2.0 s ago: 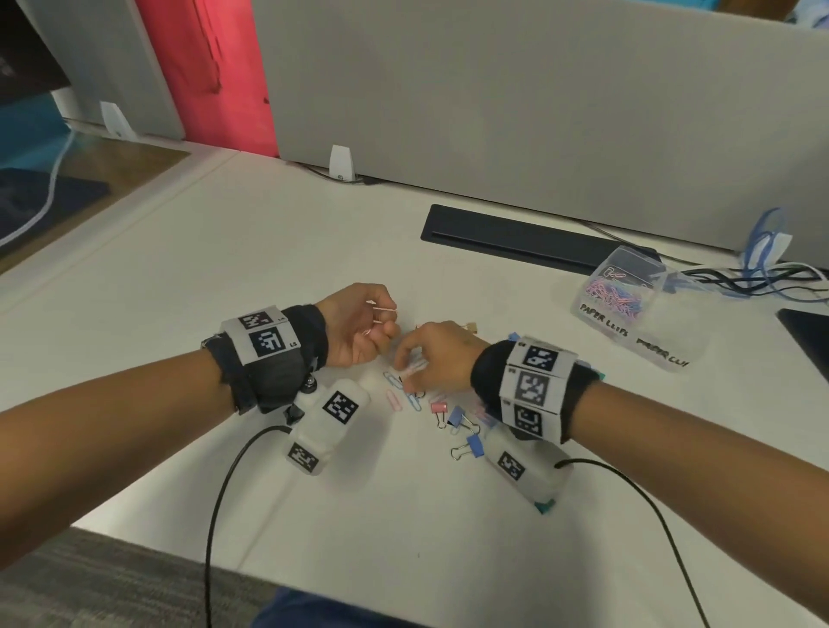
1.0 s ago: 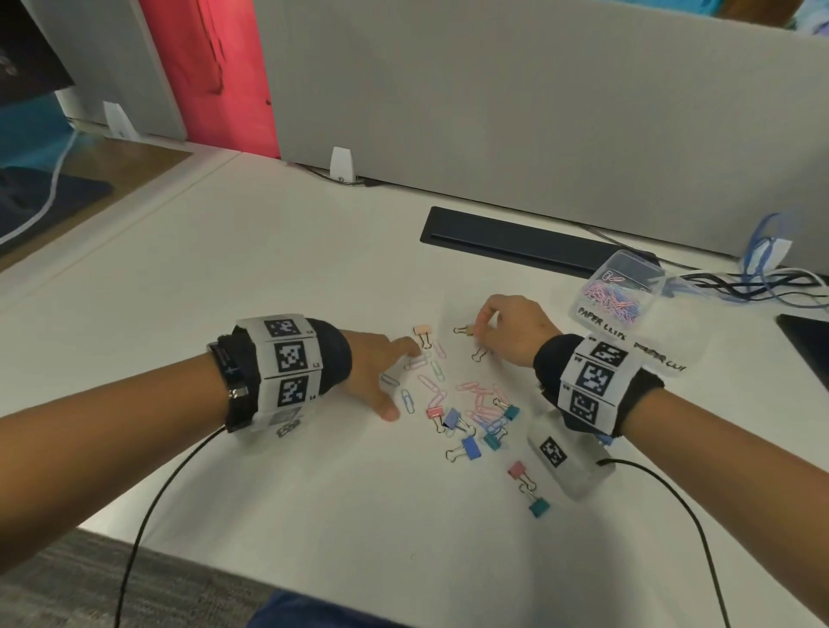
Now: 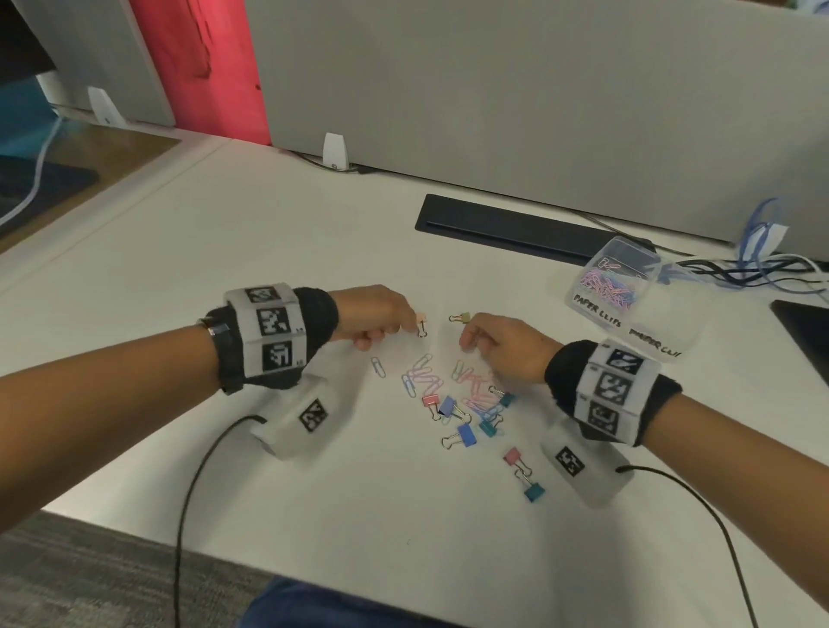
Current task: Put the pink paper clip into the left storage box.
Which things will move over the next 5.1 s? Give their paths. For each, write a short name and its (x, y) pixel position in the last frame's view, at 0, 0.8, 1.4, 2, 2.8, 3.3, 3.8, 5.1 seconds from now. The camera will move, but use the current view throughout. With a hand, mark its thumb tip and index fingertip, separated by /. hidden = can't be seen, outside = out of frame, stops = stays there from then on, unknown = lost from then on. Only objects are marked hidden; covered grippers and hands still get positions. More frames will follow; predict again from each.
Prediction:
left hand: (412, 332)/(406, 333) (445, 329)/(436, 335) (394, 380)/(391, 354) (395, 352)/(374, 353) (384, 357)/(364, 356) (385, 408)/(377, 367) (398, 392)/(382, 377) (482, 392)/(466, 367)
right hand: (490, 343)/(464, 352) (460, 393)/(452, 367) (495, 374)/(466, 376) (581, 286)/(576, 278) (614, 243)/(618, 244) (515, 371)/(493, 353) (514, 380)/(508, 377) (525, 369)/(519, 353)

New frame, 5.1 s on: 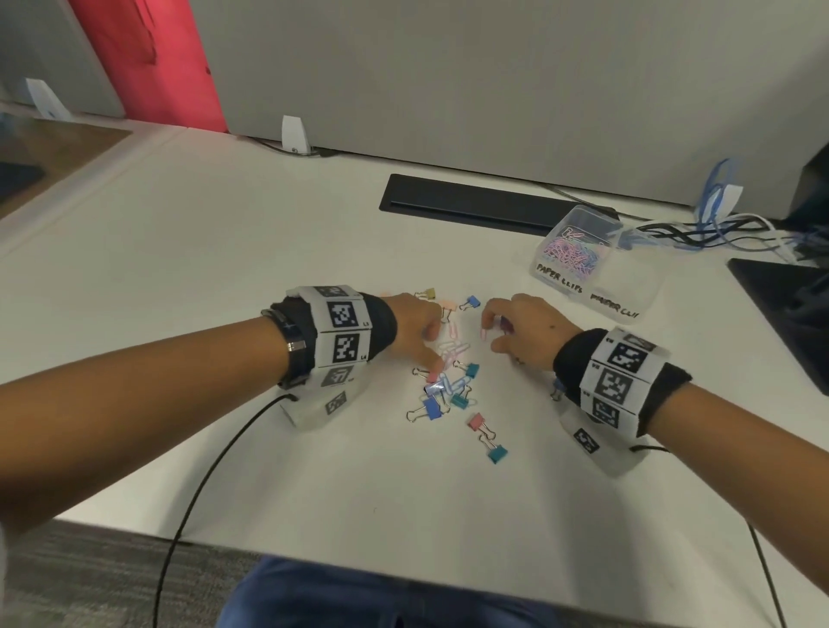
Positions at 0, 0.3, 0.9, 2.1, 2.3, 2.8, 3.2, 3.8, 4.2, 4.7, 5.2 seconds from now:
bunch of pink paper clips: hidden hidden hidden (531, 351) (526, 365) hidden hidden hidden hidden hidden (632, 344)
left hand: (447, 364)/(431, 340) (464, 343)/(442, 342) (451, 354)/(441, 323) (467, 346)/(454, 338) (464, 345)/(453, 339) (439, 301)/(446, 318) (426, 293)/(433, 301) (442, 383)/(437, 375) (465, 345)/(440, 359) (452, 265)/(440, 252) (554, 203)/(560, 208)
right hand: (489, 339)/(484, 324) (497, 337)/(490, 339) (491, 348)/(493, 353) (522, 333)/(535, 341) (505, 363)/(517, 355) (448, 384)/(431, 368) (456, 374)/(458, 377) (496, 327)/(508, 352) (483, 358)/(479, 357) (564, 353)/(585, 334) (598, 318)/(619, 331)

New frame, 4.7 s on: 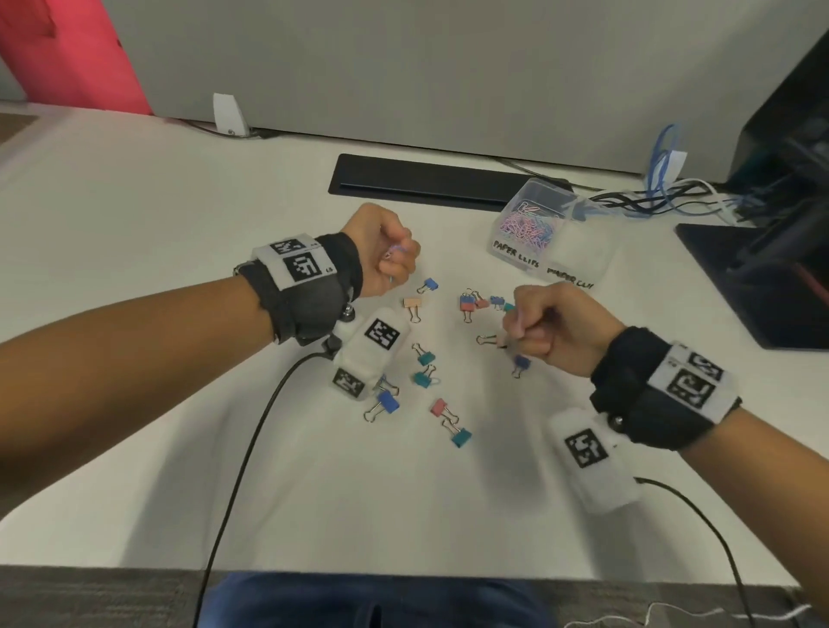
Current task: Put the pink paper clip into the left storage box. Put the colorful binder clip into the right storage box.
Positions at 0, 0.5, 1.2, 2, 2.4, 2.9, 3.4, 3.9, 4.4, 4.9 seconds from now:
teal binder clip: (460, 438) (460, 438) (460, 438) (460, 438) (460, 438) (460, 438) (468, 377) (461, 401) (454, 425) (454, 425)
blue binder clip: (387, 403) (387, 403) (387, 403) (387, 403) (387, 403) (407, 330) (414, 337) (422, 345) (430, 354) (430, 354)
teal binder clip: (421, 379) (421, 379) (421, 379) (421, 379) (421, 379) (421, 379) (409, 355) (417, 366) (426, 378) (426, 378)
peach binder clip: (336, 286) (336, 286) (336, 286) (374, 308) (396, 321) hidden hidden hidden hidden hidden
small blue binder clip: (521, 364) (521, 364) (521, 364) (521, 364) (521, 364) hidden hidden hidden (480, 358) (481, 358)
pink binder clip: (374, 349) (374, 349) (374, 349) (374, 349) (374, 349) hidden hidden hidden hidden (469, 328)
left hand: (402, 249)/(389, 236) (506, 177)/(512, 182) (525, 146)/(521, 173) (372, 319)/(402, 287) (376, 394)/(402, 317) (413, 340)/(415, 302) (424, 337)/(419, 328) (422, 360)/(425, 296) (409, 334)/(416, 327) (413, 323)/(419, 317)
right hand: (522, 331)/(541, 311) (553, 293)/(573, 304) (537, 166)/(526, 183) (481, 340)/(469, 308) (521, 392)/(505, 337) (457, 341)/(463, 318) (458, 385)/(466, 366) (444, 365)/(422, 290) (457, 335)/(443, 319) (471, 324)/(469, 320)

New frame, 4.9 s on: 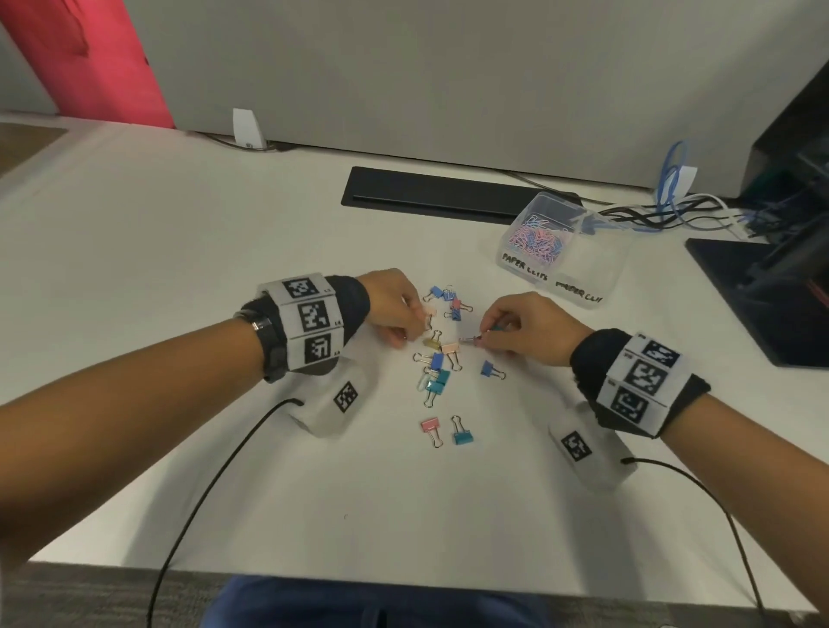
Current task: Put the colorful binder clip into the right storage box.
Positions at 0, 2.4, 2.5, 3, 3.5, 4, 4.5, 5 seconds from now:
yellow binder clip: (433, 343) (433, 343) (433, 343) (433, 343) (433, 343) (433, 343) (433, 343) (469, 343)
pink binder clip: (477, 339) (469, 369) (469, 369) (469, 369) hidden hidden hidden hidden
left hand: (421, 334)/(428, 328) (449, 331)/(444, 309) (451, 334)/(446, 312) (446, 304)/(436, 317) (441, 281)/(455, 276) (435, 288)/(451, 278) (443, 318)/(428, 309) (443, 332)/(424, 326)
right hand: (479, 335)/(477, 332) (574, 230)/(578, 227) (559, 243)/(565, 229) (460, 384)/(440, 341) (460, 369)/(462, 359) (486, 356)/(475, 348) (515, 336)/(489, 325) (454, 359)/(459, 346)

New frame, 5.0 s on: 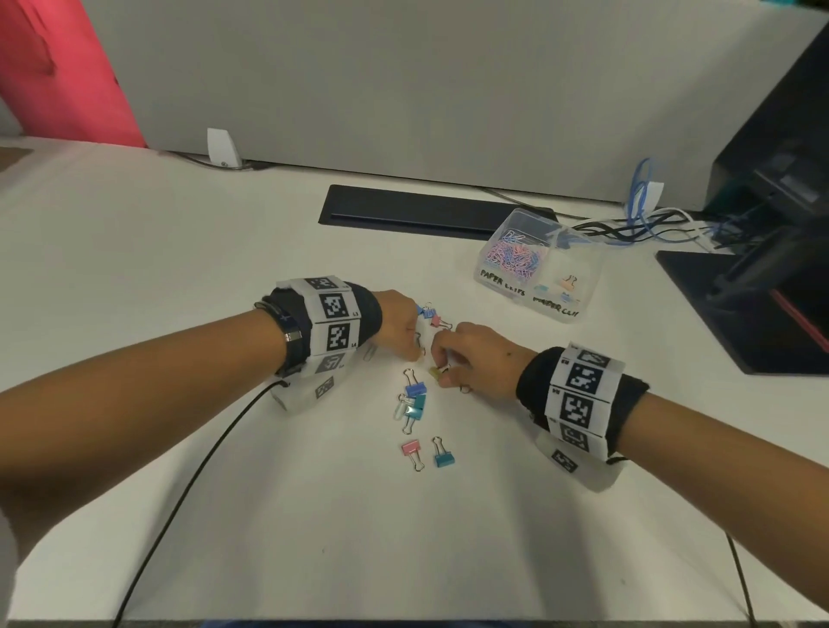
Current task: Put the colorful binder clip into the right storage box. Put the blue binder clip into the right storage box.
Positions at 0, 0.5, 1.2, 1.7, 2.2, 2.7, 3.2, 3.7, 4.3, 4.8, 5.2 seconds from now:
peach binder clip: (459, 384) (468, 387) (493, 396) (492, 393) (570, 305) (601, 257) hidden hidden hidden hidden hidden
small blue binder clip: (426, 312) (426, 312) (426, 312) (426, 312) (496, 277) (563, 242) hidden hidden hidden hidden hidden
left hand: (423, 350)/(404, 344) (417, 274)/(412, 267) (438, 312)/(417, 297) (408, 288)/(413, 286) (424, 318)/(403, 318) (546, 221)/(559, 238) (582, 231)/(574, 242) (448, 331)/(474, 321) (442, 337)/(436, 332) (415, 298)/(431, 278) (430, 374)/(429, 359)
right hand: (434, 378)/(440, 365) (453, 371)/(469, 369) (537, 351)/(555, 332) (474, 403)/(487, 379) (560, 306)/(560, 307) (598, 235)/(581, 237) (585, 251)/(579, 242) (440, 455)/(414, 408) (466, 426)/(454, 425) (401, 450)/(419, 425) (415, 431)/(416, 425)

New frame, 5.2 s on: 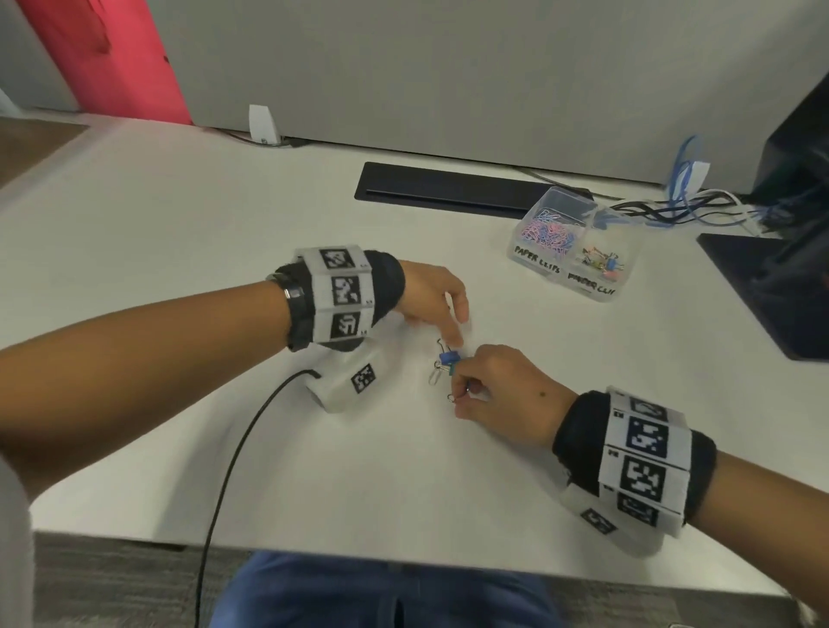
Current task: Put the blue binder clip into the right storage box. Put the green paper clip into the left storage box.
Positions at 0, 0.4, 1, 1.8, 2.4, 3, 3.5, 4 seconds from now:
blue binder clip: (449, 357) (447, 332) (444, 291) hidden hidden hidden hidden hidden
teal binder clip: (456, 366) (456, 366) (456, 366) (471, 363) (606, 225) hidden hidden hidden
teal binder clip: (459, 370) (459, 370) (459, 370) (524, 361) (668, 231) hidden hidden hidden
left hand: (465, 342)/(464, 328) (467, 350)/(461, 338) (459, 283)/(453, 291) (473, 370)/(467, 352) (607, 223)/(626, 216) (642, 166)/(622, 208) (414, 328)/(422, 312) (434, 308)/(440, 310)
right hand: (448, 396)/(449, 391) (483, 392)/(482, 380) (472, 338)/(474, 346) (502, 371)/(508, 359) (654, 208)/(642, 215) (626, 199)/(615, 201) (431, 381)/(407, 361) (482, 359)/(487, 362)

